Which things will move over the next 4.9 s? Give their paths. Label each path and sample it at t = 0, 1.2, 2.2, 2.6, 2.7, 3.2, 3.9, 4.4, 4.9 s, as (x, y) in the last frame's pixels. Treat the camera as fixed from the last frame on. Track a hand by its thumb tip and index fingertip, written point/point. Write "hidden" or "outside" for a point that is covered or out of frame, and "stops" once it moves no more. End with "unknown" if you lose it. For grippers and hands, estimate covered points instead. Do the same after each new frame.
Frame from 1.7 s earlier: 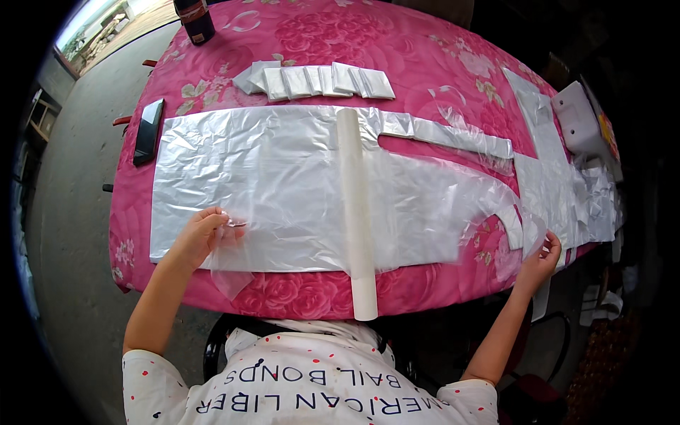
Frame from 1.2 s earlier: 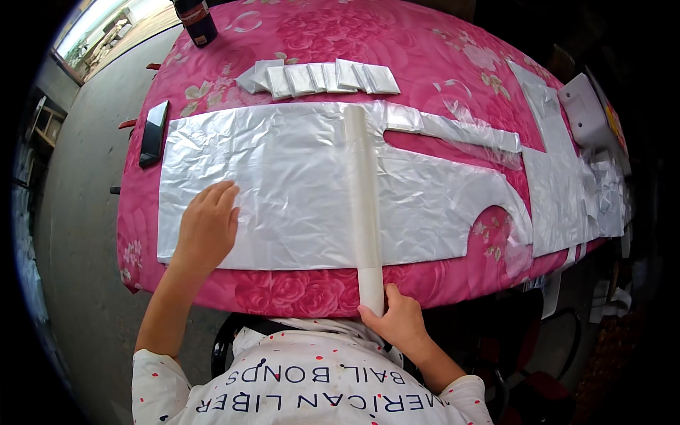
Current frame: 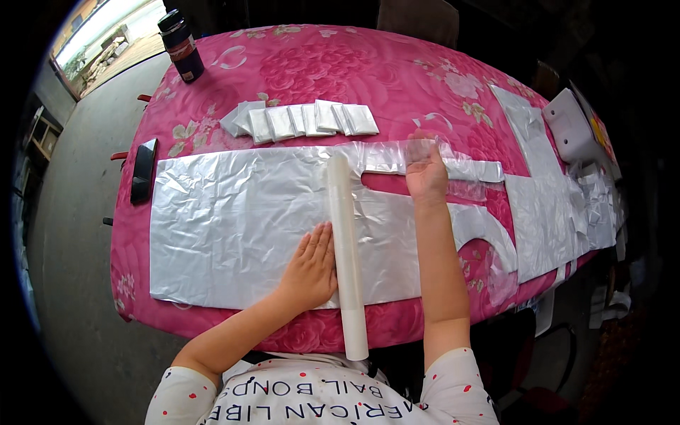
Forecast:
white plastic tube: (346, 255) (349, 255) (203, 251) (175, 250) (175, 250) (207, 223) (214, 227) (217, 234) (260, 237)
thin translucent plastic apron: (266, 225) (247, 231) (192, 239) (166, 238) (164, 234) (192, 204) (202, 209) (204, 217) (259, 216)
left hand: (335, 267)/(332, 232) (307, 164)/(320, 166) (169, 320)/(170, 304) (193, 335)/(175, 306) (184, 345)/(187, 315) (228, 335)/(224, 317) (237, 332)/(233, 314) (225, 339)/(241, 321) (224, 308)/(247, 296)
right hand: (431, 142)/(425, 134) (358, 290)/(355, 262) (189, 270)/(174, 247) (151, 242)/(157, 202) (150, 232)/(168, 202) (177, 249)/(191, 233) (221, 300)/(232, 295) (218, 308)/(219, 292) (232, 322)/(245, 299)

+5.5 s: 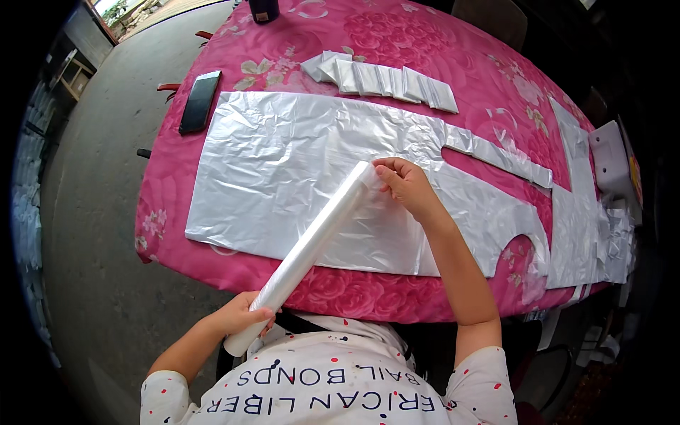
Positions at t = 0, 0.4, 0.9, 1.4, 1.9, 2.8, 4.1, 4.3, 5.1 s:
white plastic tube: (301, 258) (299, 264) (303, 292) (356, 232) (367, 220) (381, 241) (374, 140) stops
thin translucent plastic apron: (321, 232) (319, 236) (427, 201) (374, 188) (374, 178) (361, 197) (362, 225) (360, 226) (365, 195)
left hand: (274, 312)/(277, 311) (269, 317)/(277, 318) (248, 340)/(259, 330) (323, 243)/(332, 216) (332, 294)/(346, 244) (356, 311)/(370, 266) (343, 284)/(359, 242) (334, 258)/(355, 235) (364, 251)/(361, 209)
right hand: (377, 170)/(375, 170) (369, 184)/(371, 191) (483, 150)/(482, 154) (423, 135)/(421, 139) (421, 137)/(426, 128) (401, 250)/(393, 223) (369, 251)/(359, 234) (374, 250)/(364, 235) (373, 217)/(379, 213)

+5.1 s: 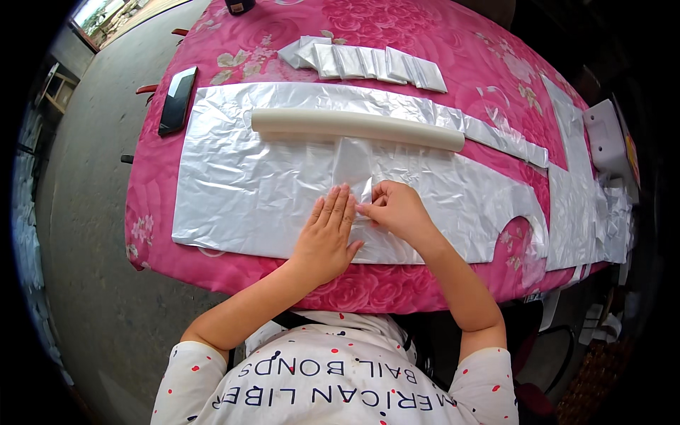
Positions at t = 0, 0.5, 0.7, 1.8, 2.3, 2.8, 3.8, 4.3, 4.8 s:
white plastic tube: (359, 125) (359, 125) (359, 125) (359, 125) (359, 125) (359, 125) (359, 125) (359, 125) (343, 125)
thin translucent plastic apron: (354, 183) (355, 183) (358, 194) (354, 198) (356, 198) (347, 196) (263, 296) (434, 73) (443, 81)
left hand: (356, 242)/(350, 198) (338, 213)/(348, 186) (337, 226)/(350, 206) (344, 218)/(339, 174) (372, 241)/(351, 178) (317, 266)/(305, 218) (263, 301)/(263, 291) (273, 303)/(274, 284) (271, 299)/(275, 281)
right hand: (364, 206)/(370, 201) (379, 198)/(355, 176) (378, 209)/(356, 193) (363, 201)/(371, 217) (361, 210)/(372, 214) (348, 223)/(349, 195) (276, 288)/(276, 281) (442, 77)/(440, 80) (419, 138)/(425, 120)

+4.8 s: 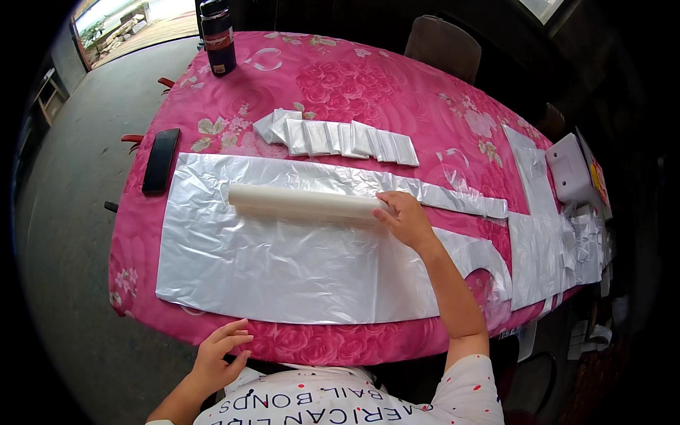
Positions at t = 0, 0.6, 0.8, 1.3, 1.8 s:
white plastic tube: (310, 203) (327, 272) (345, 271) (375, 273) (384, 276)
thin translucent plastic apron: (321, 244) (321, 244) (321, 244) (353, 245) (363, 243)
left hand: (249, 354)/(252, 339) (329, 322)/(333, 274) (342, 308)/(346, 261) (369, 318)/(380, 285) (380, 312)/(387, 281)
right hand: (380, 209)/(386, 191) (382, 289)/(387, 262) (443, 267)/(454, 247) (493, 264)/(498, 257) (441, 278)/(450, 272)

